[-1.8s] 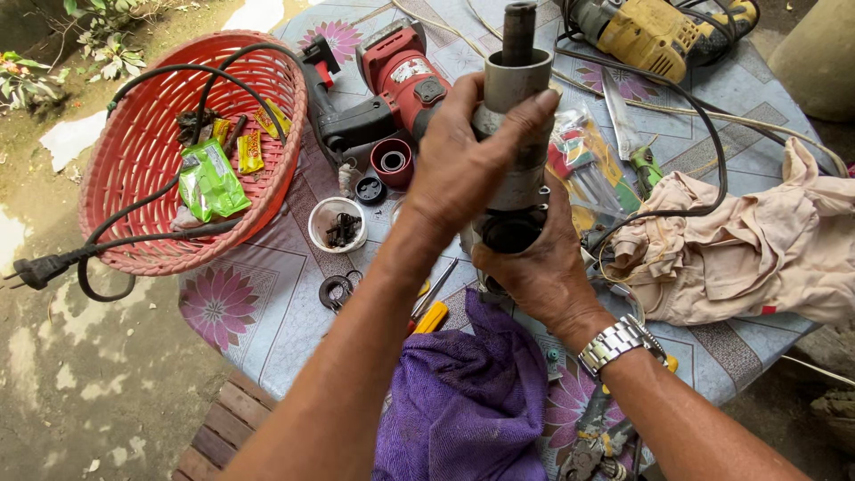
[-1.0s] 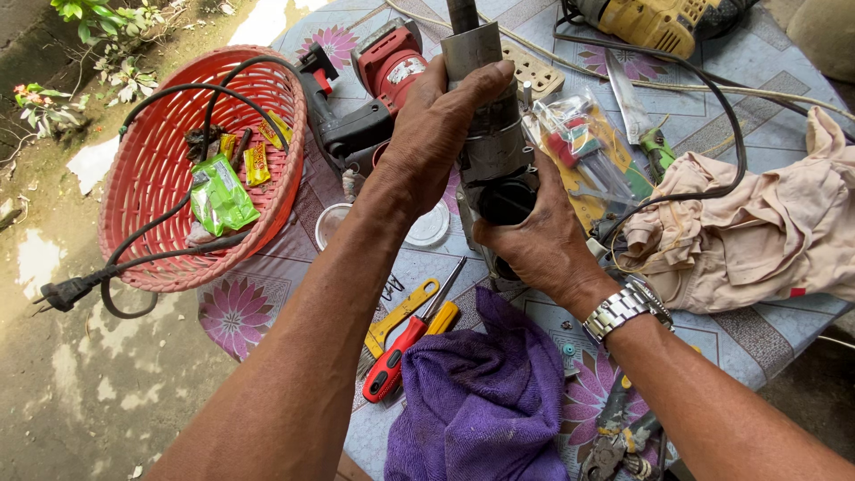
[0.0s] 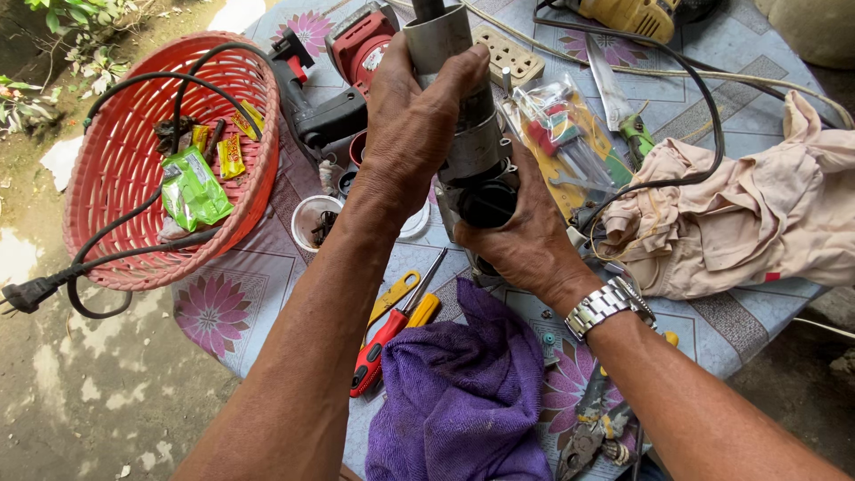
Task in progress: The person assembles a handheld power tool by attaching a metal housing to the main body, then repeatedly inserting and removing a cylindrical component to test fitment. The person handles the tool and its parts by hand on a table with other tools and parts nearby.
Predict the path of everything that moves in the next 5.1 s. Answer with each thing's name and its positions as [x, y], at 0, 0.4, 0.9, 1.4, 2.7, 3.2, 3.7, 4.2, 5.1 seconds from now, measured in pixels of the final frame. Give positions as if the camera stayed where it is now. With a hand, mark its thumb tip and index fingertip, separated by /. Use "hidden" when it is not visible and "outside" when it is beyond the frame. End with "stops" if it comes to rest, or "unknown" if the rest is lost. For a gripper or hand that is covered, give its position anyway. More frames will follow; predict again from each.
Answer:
gray metal drill gearbox housing: [470, 150] [458, 154] [441, 157] [442, 183] [443, 289] [451, 276] [490, 229] [490, 218] [466, 218]
left hand: [476, 62]/[452, 46] [459, 59]/[448, 52] [420, 31]/[421, 47] [415, 47]/[415, 61] [417, 111]/[446, 157] [430, 134]/[446, 164] [499, 123]/[497, 152] [494, 122]/[471, 158] [422, 206]/[434, 200]
right hand: [450, 223]/[485, 140] [450, 234]/[496, 138] [441, 255]/[468, 178] [409, 273]/[464, 210] [380, 311]/[438, 288] [397, 311]/[468, 252] [443, 257]/[502, 201] [447, 240]/[498, 199] [433, 234]/[485, 156]

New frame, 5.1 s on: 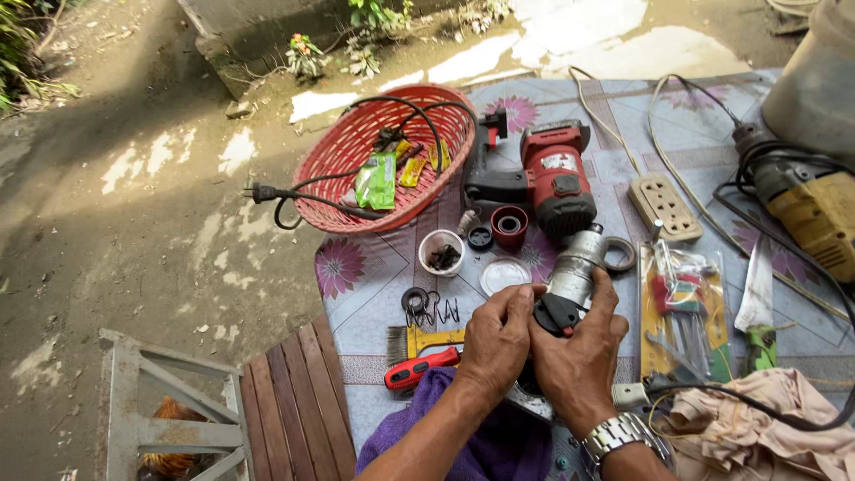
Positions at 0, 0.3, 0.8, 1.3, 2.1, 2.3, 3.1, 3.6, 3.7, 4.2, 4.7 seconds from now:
gray metal drill gearbox housing: [557, 317] [561, 309] [565, 305] [564, 299] [567, 294] [564, 297] [560, 296] [558, 310] [560, 310] [566, 313] [565, 319]
left hand: [528, 286]/[541, 286] [532, 284]/[539, 272] [535, 269]/[540, 268] [538, 272]/[536, 270] [535, 269]/[535, 269] [541, 265]/[536, 267] [571, 325]/[543, 275] [571, 331]/[537, 281] [572, 330]/[537, 281] [577, 338]/[542, 283] [574, 245]/[579, 274]
right hand: [523, 310]/[607, 279] [527, 306]/[599, 272] [534, 299]/[600, 282] [536, 295]/[602, 278] [539, 290]/[602, 270] [535, 300]/[597, 274] [534, 321]/[598, 270] [538, 337]/[594, 286] [539, 335]/[595, 286] [537, 340]/[603, 291] [518, 353]/[607, 295]

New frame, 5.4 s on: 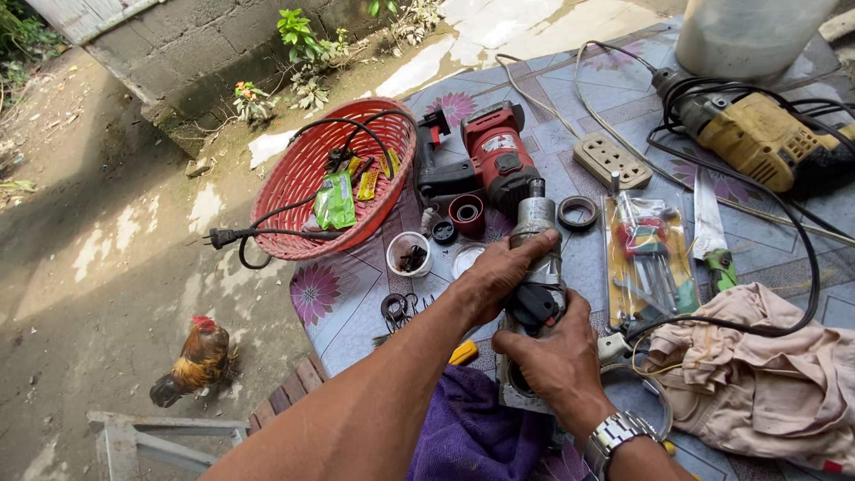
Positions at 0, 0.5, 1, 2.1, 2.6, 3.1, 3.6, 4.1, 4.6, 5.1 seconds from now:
left hand: [553, 234]/[549, 249] [555, 237]/[549, 255] [563, 238]/[535, 248] [558, 240]/[547, 263] [556, 240]/[540, 258] [537, 244]/[542, 265] [509, 247]/[532, 279] [511, 262]/[538, 281] [495, 267]/[526, 298] [509, 270]/[539, 286]
right hand: [497, 339]/[568, 296] [498, 328]/[562, 293] [496, 326]/[567, 286] [488, 325]/[571, 277] [493, 337]/[570, 281] [496, 340]/[561, 290] [501, 338]/[559, 291] [498, 334]/[548, 295] [501, 339]/[545, 299] [498, 336]/[556, 295]

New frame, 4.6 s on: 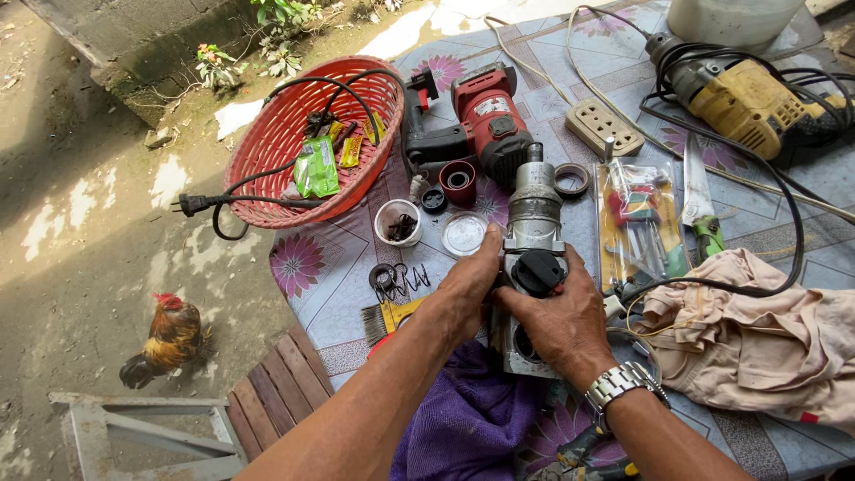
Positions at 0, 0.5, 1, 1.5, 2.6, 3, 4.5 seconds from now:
gray metal drill gearbox housing: [534, 265] [531, 266] [530, 261] [530, 261] [564, 187] [553, 198] [550, 206]
left hand: [490, 229]/[519, 261] [504, 232]/[533, 247] [501, 228]/[532, 254] [496, 233]/[515, 263] [529, 160]/[541, 174] [520, 112]/[538, 128] [626, 104]/[596, 118]
right hand: [498, 296]/[540, 258] [495, 294]/[551, 254] [496, 281]/[569, 243] [498, 280]/[566, 242] [507, 227]/[577, 161] [507, 248]/[577, 167] [515, 259]/[570, 184]

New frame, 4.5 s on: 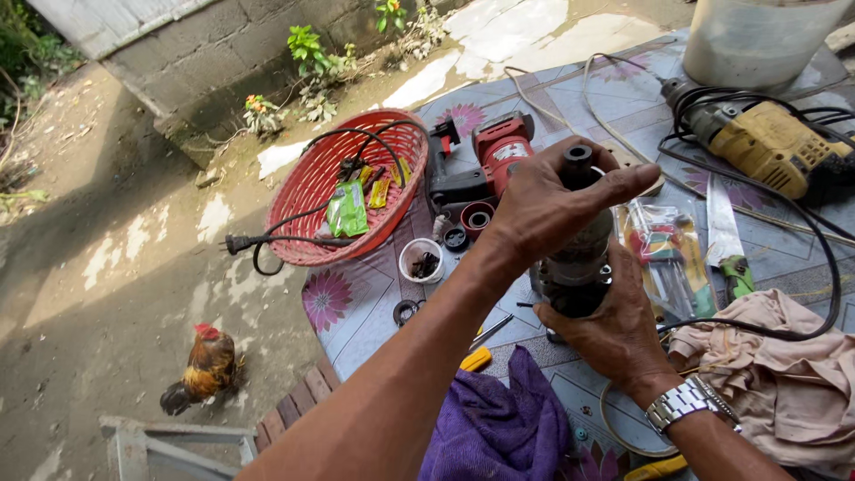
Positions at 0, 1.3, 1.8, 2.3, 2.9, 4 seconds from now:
gray metal drill gearbox housing: [573, 261] [573, 251] [578, 255] [591, 266] stops
left hand: [646, 170]/[617, 179] [649, 149]/[613, 146] [634, 146]/[615, 163] [625, 138]/[605, 158] [627, 150]/[611, 160] [617, 152]/[603, 165]
right hand: [539, 311]/[594, 236] [538, 284]/[580, 207] [534, 276]/[560, 227] [546, 307]/[590, 234] [541, 302]/[580, 242] [532, 279]/[595, 246]

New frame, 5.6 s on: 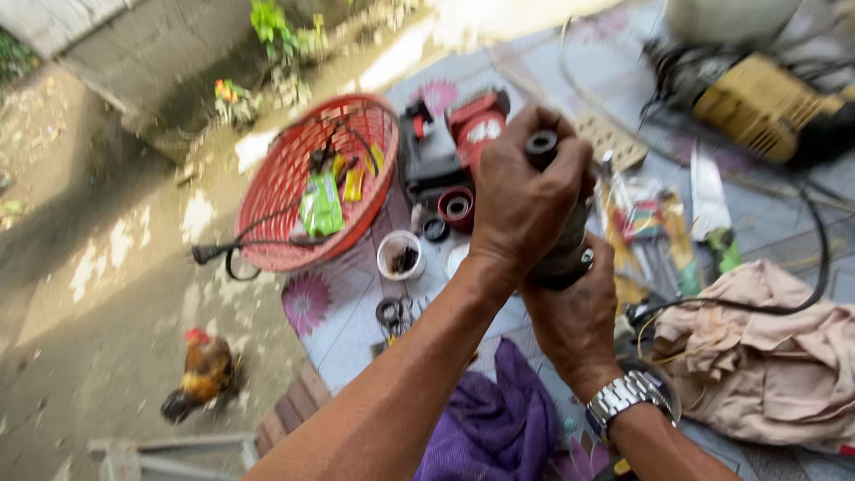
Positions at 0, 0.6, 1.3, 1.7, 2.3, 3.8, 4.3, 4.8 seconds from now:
gray metal drill gearbox housing: [564, 247] [543, 253] [544, 260] [546, 232] [546, 207] [552, 255] [550, 257] [554, 237]
left hand: [581, 128]/[578, 134] [577, 120]/[562, 118] [535, 120]/[564, 148] [522, 80]/[567, 113] [512, 46]/[546, 83] [542, 141]/[570, 147] [537, 127]/[565, 152] [406, 228]/[398, 237]
right hand: [507, 261]/[580, 225] [509, 322]/[582, 248] [517, 327]/[578, 239] [522, 297]/[546, 216] [539, 270]/[541, 208] [531, 318]/[560, 223] [520, 262]/[553, 195] [523, 254]/[559, 193]

